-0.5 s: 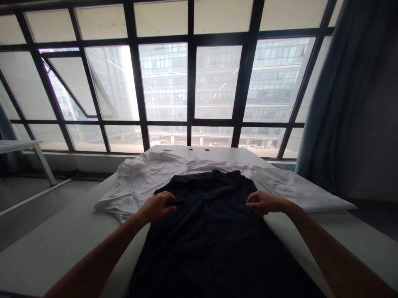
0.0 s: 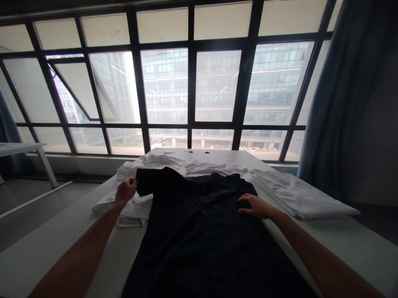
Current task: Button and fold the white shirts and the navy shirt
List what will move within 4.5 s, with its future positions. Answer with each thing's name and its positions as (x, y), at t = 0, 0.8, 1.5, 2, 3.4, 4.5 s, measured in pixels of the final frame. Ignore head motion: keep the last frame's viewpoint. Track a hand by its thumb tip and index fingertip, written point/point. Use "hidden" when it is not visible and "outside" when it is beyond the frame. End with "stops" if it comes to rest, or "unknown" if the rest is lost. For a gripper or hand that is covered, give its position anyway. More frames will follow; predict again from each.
navy short-sleeved shirt: (204, 222) (205, 228) (200, 221) (197, 217) (201, 203) (202, 215)
left hand: (137, 181)/(137, 184) (162, 244)/(179, 216) (178, 190)/(181, 187) (177, 172)/(177, 173) (187, 158)/(185, 159) (155, 179)/(156, 177)
right hand: (239, 212)/(237, 204) (243, 224)/(239, 210) (255, 198)/(254, 197) (211, 180)/(207, 177) (222, 162)/(223, 160) unknown

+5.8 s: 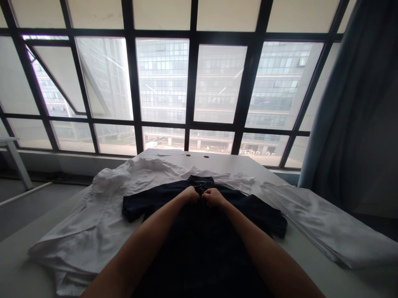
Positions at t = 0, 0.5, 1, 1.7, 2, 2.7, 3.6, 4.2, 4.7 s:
navy short-sleeved shirt: (200, 240) (198, 243) (201, 247) (200, 248) (200, 248) (200, 248) (202, 248) stops
left hand: (201, 201)/(199, 200) (204, 195)/(199, 201) (205, 196)/(199, 200) (206, 195)/(201, 201) (203, 195)/(202, 199) (202, 194)/(202, 196) (201, 209)/(200, 210) (207, 211)/(204, 216) (209, 209)/(205, 214)
right hand: (203, 196)/(202, 197) (203, 196)/(203, 197) (205, 197)/(203, 196) (201, 198)/(201, 199) (201, 198)/(202, 199) (203, 195)/(203, 198) (201, 214)/(206, 214) (208, 211)/(207, 211) (209, 210)/(206, 210)

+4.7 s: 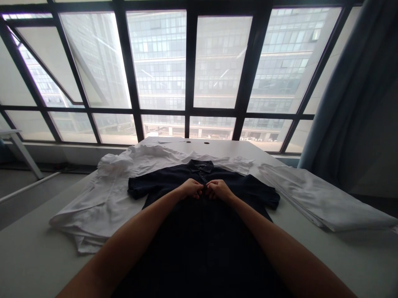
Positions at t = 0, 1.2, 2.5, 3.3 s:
left hand: (208, 187)/(204, 192) (205, 186)/(200, 191) (204, 189)/(201, 192) (197, 184)/(194, 178)
right hand: (207, 188)/(205, 188) (205, 188)/(204, 190) (205, 187)/(205, 191) (216, 184)/(218, 179)

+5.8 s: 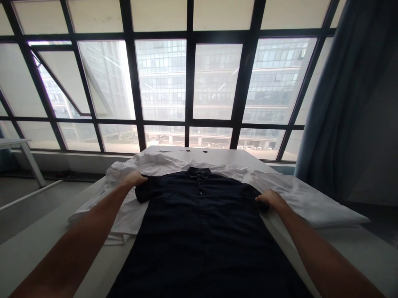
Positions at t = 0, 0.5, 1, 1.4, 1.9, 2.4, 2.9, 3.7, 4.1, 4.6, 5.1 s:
navy short-sleeved shirt: (203, 223) (206, 226) (205, 226) (201, 225) (199, 224) (199, 223) (199, 220) (197, 204) (197, 208) (196, 211) (198, 216)

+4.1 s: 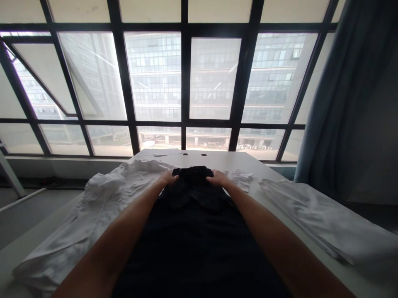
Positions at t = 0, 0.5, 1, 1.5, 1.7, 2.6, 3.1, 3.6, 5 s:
navy short-sleeved shirt: (198, 230) (198, 239) (201, 251) (204, 265) (207, 271) (222, 273) (212, 271) (206, 278) (212, 283)
left hand: (178, 176)/(173, 170) (168, 219)/(167, 206) (146, 255)/(142, 232) outside/(138, 247) outside/(153, 256) outside outside/(201, 285) outside outside
right hand: (208, 178)/(212, 171) (224, 216)/(225, 203) (251, 239)/(254, 223) (262, 257)/(265, 253) (268, 261)/(263, 252) (260, 259)/(246, 230) (229, 275)/(219, 235) outside/(208, 284) outside

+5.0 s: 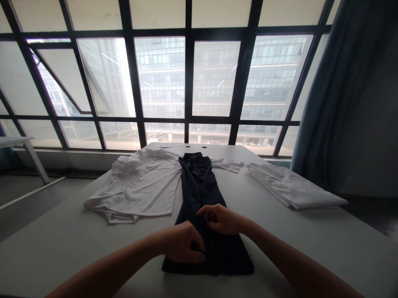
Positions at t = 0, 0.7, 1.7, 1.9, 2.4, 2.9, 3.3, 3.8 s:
left hand: (201, 261)/(202, 263) (204, 236)/(212, 232) (203, 242)/(207, 247) (207, 246)/(208, 242) (195, 225)/(196, 207) (180, 218)/(181, 210) (172, 219)/(177, 215) (176, 222)/(186, 216)
right hand: (210, 226)/(197, 217) (219, 222)/(215, 225) (221, 220)/(215, 220) (214, 230)/(207, 228) (202, 235)/(199, 225) (211, 228)/(201, 226) (209, 233)/(200, 227) (207, 238)/(202, 238)

